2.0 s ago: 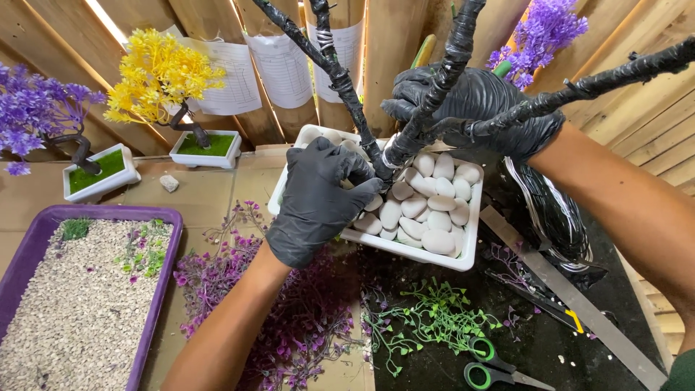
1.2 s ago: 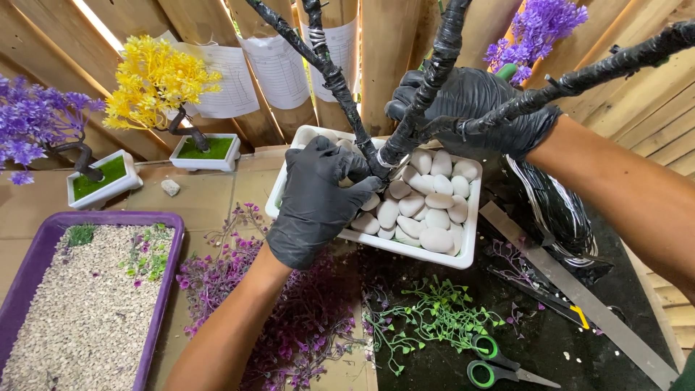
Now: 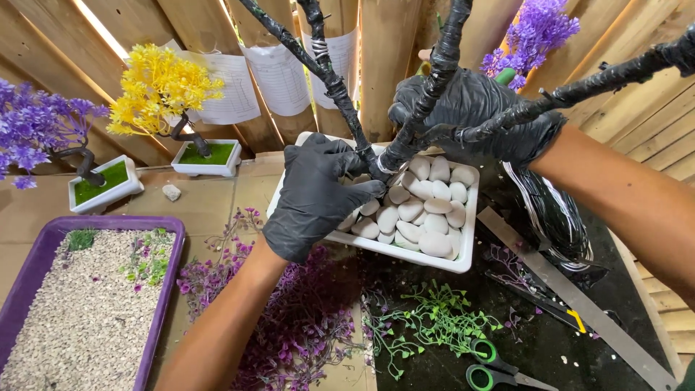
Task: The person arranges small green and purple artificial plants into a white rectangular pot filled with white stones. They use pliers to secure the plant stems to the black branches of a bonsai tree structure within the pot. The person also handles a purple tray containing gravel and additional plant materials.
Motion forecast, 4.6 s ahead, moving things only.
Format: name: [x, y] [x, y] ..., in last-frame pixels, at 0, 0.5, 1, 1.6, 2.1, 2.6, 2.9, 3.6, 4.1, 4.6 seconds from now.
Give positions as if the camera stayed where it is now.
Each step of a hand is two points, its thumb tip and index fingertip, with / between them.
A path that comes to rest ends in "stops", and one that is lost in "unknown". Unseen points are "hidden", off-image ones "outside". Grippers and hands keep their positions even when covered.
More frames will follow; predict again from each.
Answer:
pliers with yellow and green handles: [456, 76] [451, 75] [460, 86] [497, 79] [588, 194] [568, 303] [564, 308] outside stops
bunch of green artificial sprigs: [432, 323] [432, 323] [432, 323] [432, 323] [432, 323] [432, 323] [432, 323] [432, 323] [455, 327] [433, 319]
left hand: [381, 183]/[382, 162] [387, 183]/[375, 173] [381, 182]/[384, 162] [378, 189]/[377, 176] [376, 183]/[378, 178] [327, 182]/[336, 174] [311, 189]/[319, 178] [367, 304]/[377, 303] [445, 343]/[450, 310] [414, 323]/[407, 317]
right hand: [480, 75]/[425, 108] [403, 114]/[417, 123] [403, 127]/[417, 132] [445, 126]/[416, 86] [586, 171]/[555, 152] [553, 255]/[573, 249] [534, 250]/[545, 246] [488, 320]/[496, 314] [495, 329]/[504, 325] [493, 310]/[501, 312]

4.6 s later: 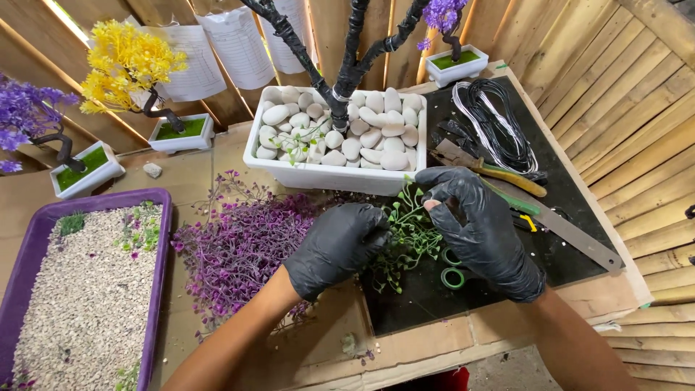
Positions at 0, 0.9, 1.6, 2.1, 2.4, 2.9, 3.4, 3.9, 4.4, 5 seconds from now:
green leafy sprig: [410, 201] [392, 195] [370, 116] [362, 146] [363, 151] [361, 153] [361, 158] stops
left hand: [386, 237]/[380, 234] [368, 191]/[368, 194] [329, 108]/[337, 114] [353, 122]/[347, 132] [342, 105]/[345, 108] [314, 88]/[310, 90] [308, 79]/[297, 84] [320, 98]/[299, 64] [321, 99]/[313, 84] [325, 111]/[325, 112]
right hand: [438, 192]/[446, 193] [427, 177]/[423, 168] [438, 106]/[431, 100] [356, 130]/[361, 125] [355, 121]/[360, 123] [356, 115]/[361, 120] [350, 120]/[359, 123] [348, 116]/[348, 118] [351, 115]/[363, 129] [356, 119]/[362, 109]

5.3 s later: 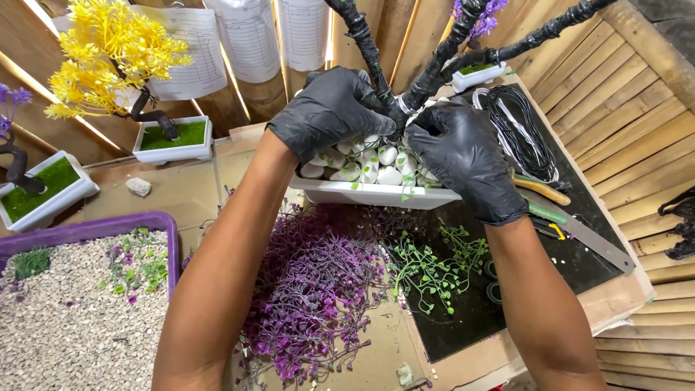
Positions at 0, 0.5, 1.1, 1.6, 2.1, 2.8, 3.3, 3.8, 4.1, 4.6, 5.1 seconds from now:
white pot with stones and black bonsai trunk: [386, 151] [386, 151] [386, 151] [386, 151] [390, 153] [397, 164] [420, 194] stops
green and black scissors: [493, 282] [493, 282] [493, 282] [493, 282] [493, 282] [493, 282] [493, 282] [549, 285] [530, 316] outside outside
bunch of green artificial sprigs: [435, 265] [435, 265] [435, 265] [435, 265] [435, 265] [435, 265] [435, 265] [434, 306] [431, 290] [480, 301] [513, 300]
green leafy sprig: [405, 174] [411, 171] [516, 268] stops
left hand: [397, 125]/[384, 123] [393, 125]/[387, 122] [356, 122]/[352, 112] [359, 240]/[335, 230] [380, 232]/[361, 197] [348, 206]/[346, 187] [379, 244]/[375, 218] [410, 301]/[402, 271] [371, 302]/[362, 278] [453, 344]/[449, 309] [438, 314]/[418, 280]
right hand: [419, 143]/[438, 101] [432, 141]/[433, 101] [477, 143]/[481, 138] [527, 126]/[507, 114] [487, 133]/[473, 124] [495, 163]/[493, 153] [520, 195]/[515, 182] [477, 300]/[476, 280] [486, 268]/[482, 249] [471, 336]/[462, 318] [513, 327]/[500, 306]

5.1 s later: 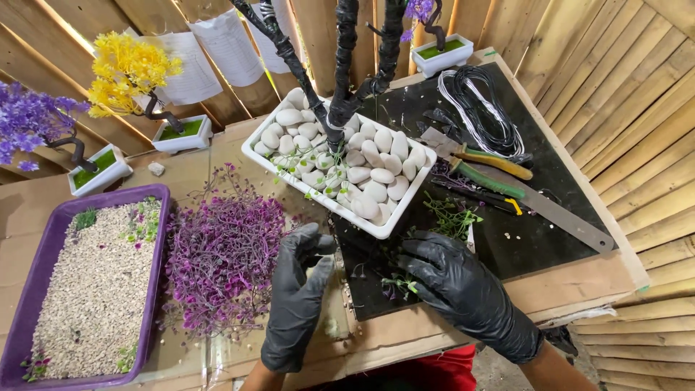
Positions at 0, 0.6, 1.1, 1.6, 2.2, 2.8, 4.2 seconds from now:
white pot with stones and black bonsai trunk: [339, 161] [337, 164] [329, 172] stops
green leafy sprig: hidden hidden hidden hidden [381, 280] [351, 235] [333, 130]
left hand: [329, 258]/[322, 231] [359, 234]/[348, 214] [331, 260]/[325, 247] [378, 291]/[370, 278] [380, 271]/[385, 254] [373, 239]/[374, 225] [321, 151]/[314, 135]
right hand: [411, 281]/[400, 260] [431, 218]/[430, 198] [420, 263]/[415, 250] [422, 242]/[418, 225] [430, 267]/[417, 240] [393, 225]/[393, 210] [360, 138]/[355, 113]

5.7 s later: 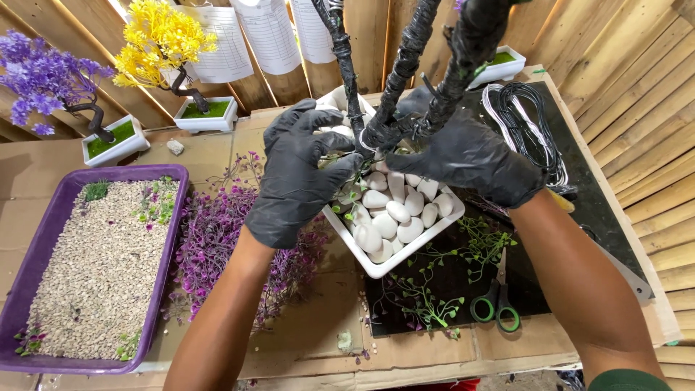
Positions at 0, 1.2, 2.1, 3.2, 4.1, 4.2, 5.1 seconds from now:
white pot with stones and black bonsai trunk: [371, 181] [371, 185] [387, 178] [391, 171] [383, 172] stops
green leafy sprig: [400, 151] [408, 203] stops
left hand: [359, 157]/[354, 141] [370, 249]/[331, 207] [324, 202]/[331, 165] [335, 178]/[351, 149] [288, 221]/[279, 200] [290, 231]/[282, 211] [386, 311]/[391, 294]
right hand: [397, 151]/[407, 113] [460, 191]/[442, 184] [432, 245]/[433, 225] [408, 251]/[423, 223] [424, 295]/[435, 279] [424, 292]/[434, 280] [501, 208]/[498, 203]

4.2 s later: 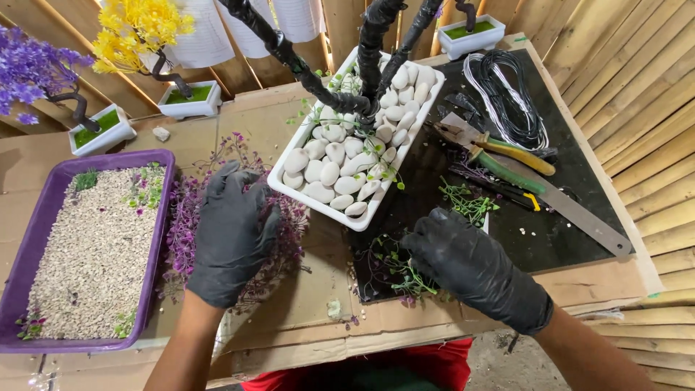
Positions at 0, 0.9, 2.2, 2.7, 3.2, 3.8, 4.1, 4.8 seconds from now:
green leafy sprig: hidden [487, 139] [406, 102] [406, 107] [407, 109] [403, 110] [406, 103] [408, 101]
left hand: [275, 207]/[266, 188] [360, 265]/[364, 249] [357, 120]/[363, 96] [353, 120]/[357, 96] [357, 121]/[363, 99] [359, 118]/[364, 90] [364, 121]/[365, 95] [359, 121]/[365, 96]
right hand: [405, 257]/[416, 245] [472, 167]/[470, 162] [383, 109]/[383, 102] [383, 109]/[381, 105] [386, 112]/[384, 105] [382, 116]/[381, 104] [382, 114]/[387, 106] [387, 112]/[388, 105]

